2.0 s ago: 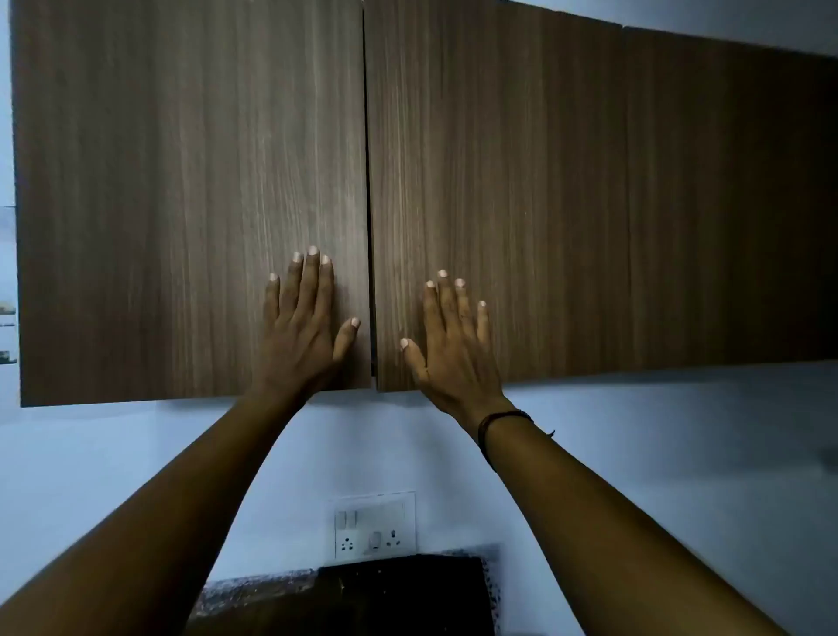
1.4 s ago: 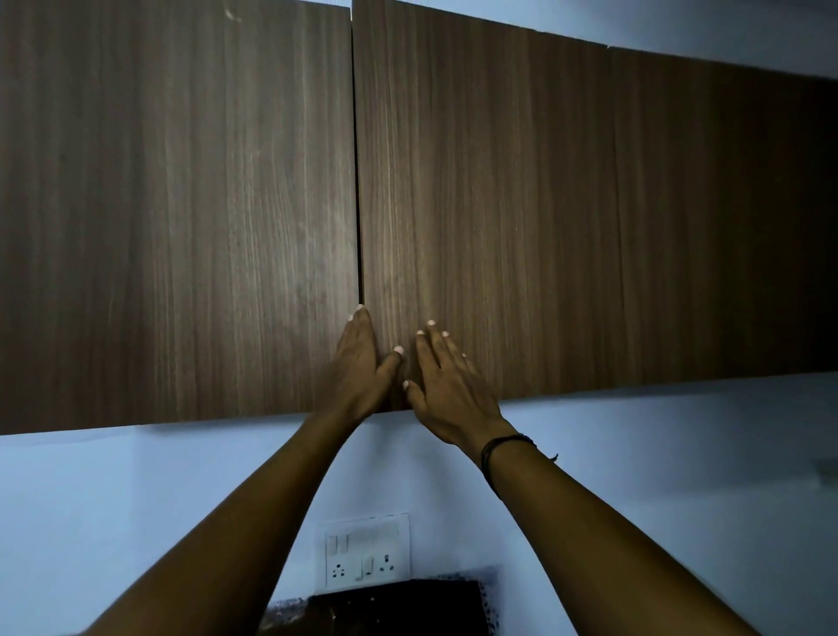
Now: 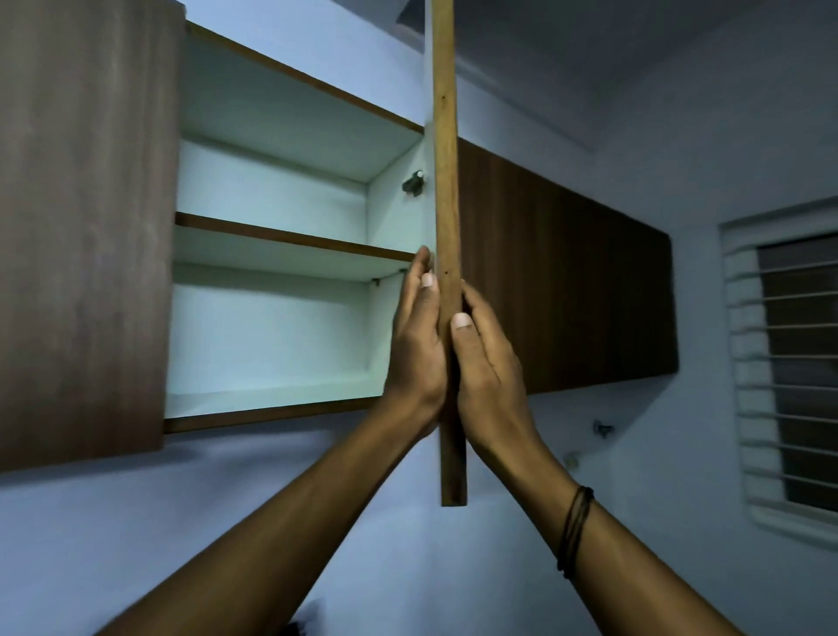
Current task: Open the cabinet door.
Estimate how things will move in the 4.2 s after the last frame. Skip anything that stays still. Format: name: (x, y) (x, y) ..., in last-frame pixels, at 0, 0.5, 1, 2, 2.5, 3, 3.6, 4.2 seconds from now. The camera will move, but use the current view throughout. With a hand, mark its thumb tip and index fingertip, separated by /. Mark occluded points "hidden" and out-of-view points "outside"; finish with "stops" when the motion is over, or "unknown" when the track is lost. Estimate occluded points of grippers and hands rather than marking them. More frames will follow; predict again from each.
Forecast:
wooden cabinet door (right-hinged): (445, 243) (536, 234) (556, 248) (560, 255) (560, 255) hidden hidden hidden
wooden cabinet door (left-hinged): (84, 229) (84, 229) (84, 229) (84, 229) (84, 229) outside outside hidden
left hand: (426, 281)/(430, 250) (622, 309)/(590, 264) (664, 339)/(635, 291) (371, 343)/(366, 304) (154, 342)/(137, 290) (152, 347)/(138, 291) (12, 310)/outside unknown
right hand: (460, 312)/(450, 275) (661, 320)/(630, 339) (708, 333)/(671, 339) (364, 343)/(368, 302) (156, 348)/(178, 312) (163, 336)/(161, 323) (49, 317)/(47, 277) unknown

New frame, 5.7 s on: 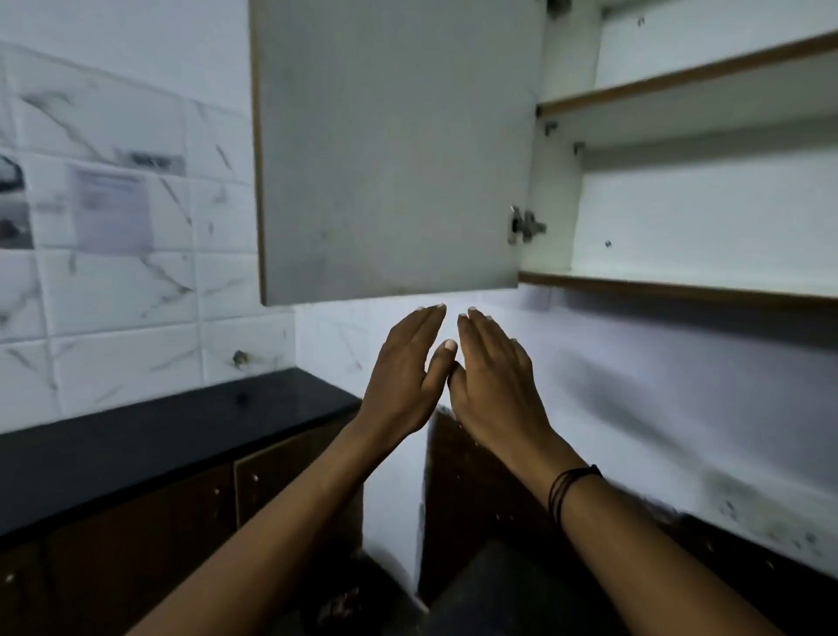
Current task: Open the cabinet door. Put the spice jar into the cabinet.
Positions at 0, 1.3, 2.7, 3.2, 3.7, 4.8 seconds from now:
grey-lidded garam masala jar: hidden outside outside (527, 628) (572, 464) (612, 223)
left hand: (447, 343)/(442, 307) outside (517, 605)/(522, 616) (508, 583)/(513, 589) (548, 431)/(548, 440) (583, 221)/(604, 221)
right hand: (459, 361)/(463, 316) outside (565, 621)/(545, 611) (569, 611)/(556, 615) (588, 478)/(583, 438) (635, 232)/(639, 224)

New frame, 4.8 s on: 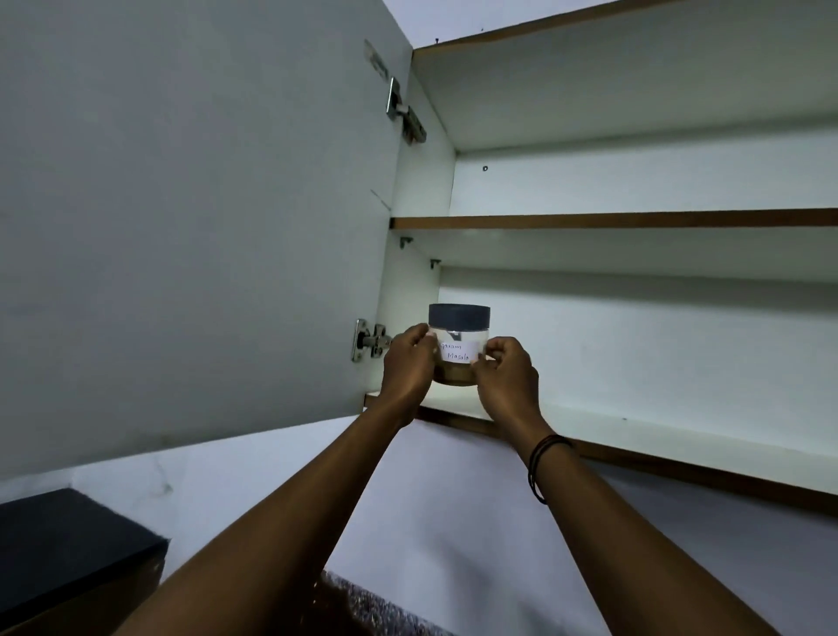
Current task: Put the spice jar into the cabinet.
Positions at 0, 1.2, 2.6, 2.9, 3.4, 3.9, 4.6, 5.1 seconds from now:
grey-lidded garam masala jar: (457, 345) (427, 362) stops
grey-lidded black pepper jar: hidden hidden outside outside outside outside (481, 564) (503, 375)
left hand: (428, 338)/(450, 341) (418, 405)/(429, 393) outside outside outside outside (448, 502)/(453, 509) (466, 361)/(481, 353)
right hand: (480, 355)/(484, 347) (447, 418)/(445, 406) outside outside outside outside (519, 542)/(501, 516) (539, 359)/(540, 369)

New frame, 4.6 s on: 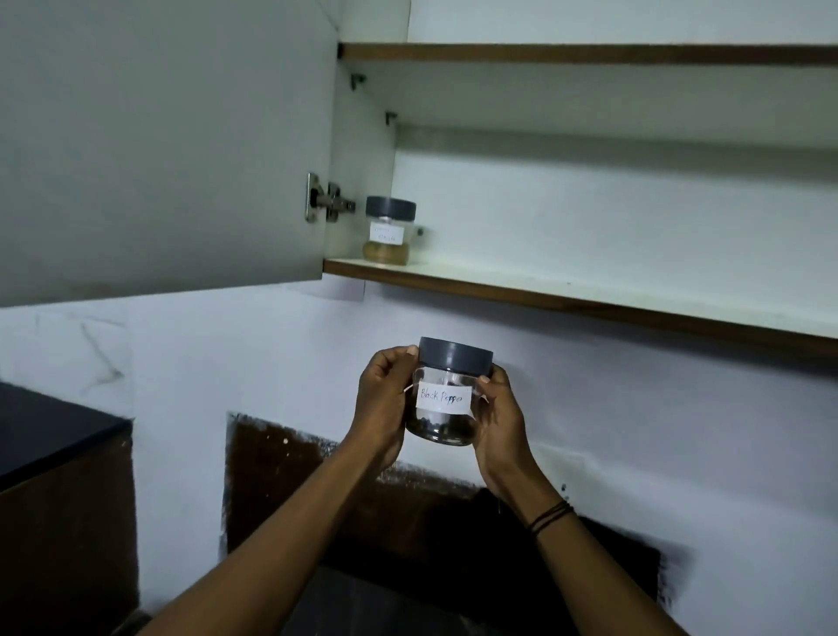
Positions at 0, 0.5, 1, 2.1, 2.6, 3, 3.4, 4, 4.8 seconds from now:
grey-lidded black pepper jar: (448, 391) (470, 232) (447, 234) hidden hidden hidden hidden hidden (442, 232)
steel-lidded red chilli powder jar: outside outside outside outside outside outside outside outside (464, 403)
left hand: (414, 350)/(418, 357) (431, 217)/(446, 209) (427, 237)/(435, 222) (398, 596)/(412, 601) outside outside (398, 605)/(401, 610) outside (435, 363)/(443, 370)
right hand: (477, 379)/(463, 359) (506, 211)/(505, 223) (462, 251)/(447, 238) (403, 613)/(401, 590) outside outside/(427, 620) (441, 612)/(451, 594) (454, 634)/outside (486, 394)/(474, 369)

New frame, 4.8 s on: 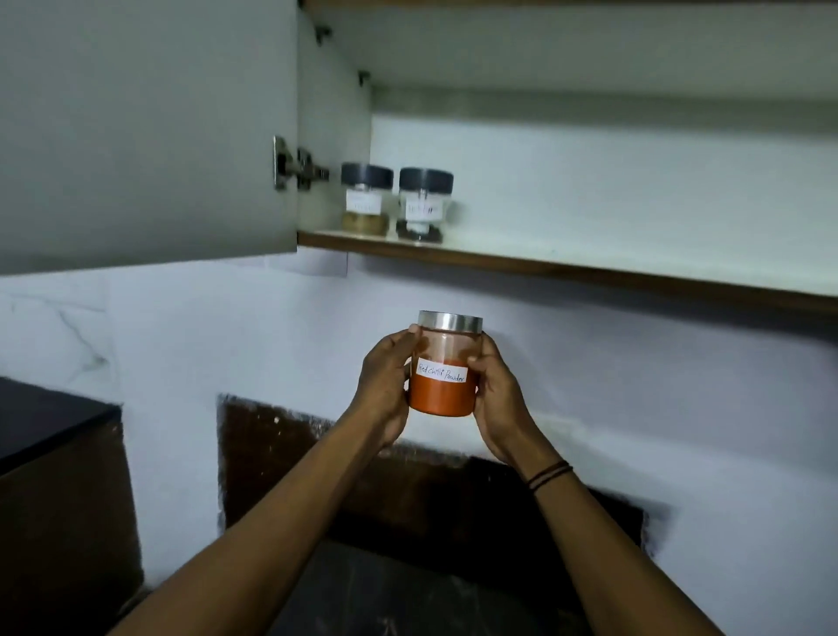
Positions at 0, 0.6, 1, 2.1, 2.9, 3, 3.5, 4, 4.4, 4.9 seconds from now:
steel-lidded red chilli powder jar: (445, 365) (483, 207) (493, 180) (481, 200) stops
steel-lidded cinnamon jar: hidden hidden hidden hidden outside outside outside outside (467, 580) (508, 364)
left hand: (415, 326)/(424, 334) (449, 161)/(459, 181) (462, 171)/(473, 154) (464, 362)/(480, 361) outside outside outside outside (438, 548)/(442, 548) (479, 335)/(482, 334)
right hand: (468, 355)/(455, 331) (510, 197)/(519, 192) (517, 174)/(515, 160) (475, 372)/(471, 365) outside outside outside outside (505, 561)/(488, 562) (538, 366)/(528, 342)

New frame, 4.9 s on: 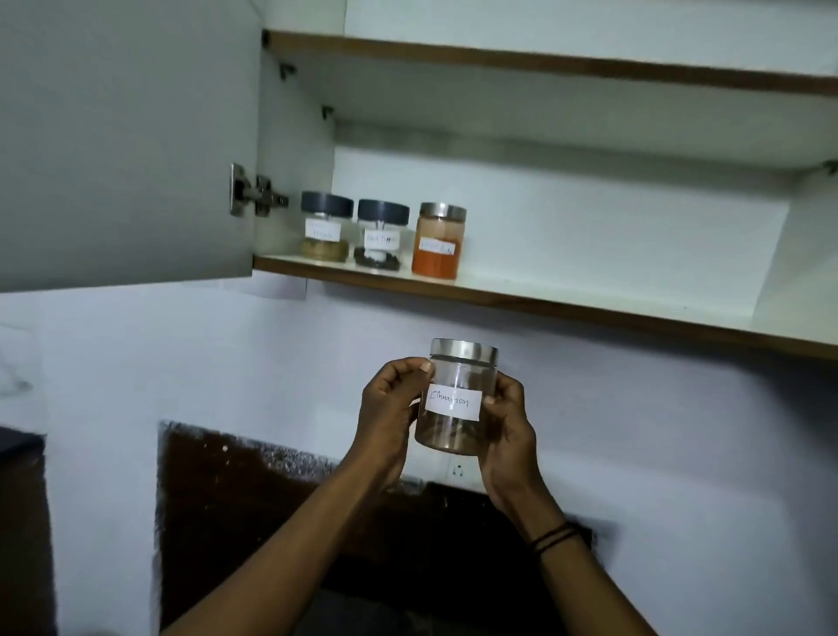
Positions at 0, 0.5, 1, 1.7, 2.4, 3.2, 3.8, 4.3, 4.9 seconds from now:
steel-lidded cinnamon jar: (456, 397) (488, 265) (507, 239) (490, 245) (487, 253) stops
left hand: (429, 369)/(432, 369) (463, 225)/(464, 242) (484, 235)/(494, 215) (483, 252)/(487, 261) (479, 519)/(497, 522) outside outside outside outside
right hand: (484, 399)/(475, 377) (523, 262)/(527, 256) (532, 251)/(519, 237) (507, 265)/(507, 260) (487, 540)/(478, 520) outside outside outside outside

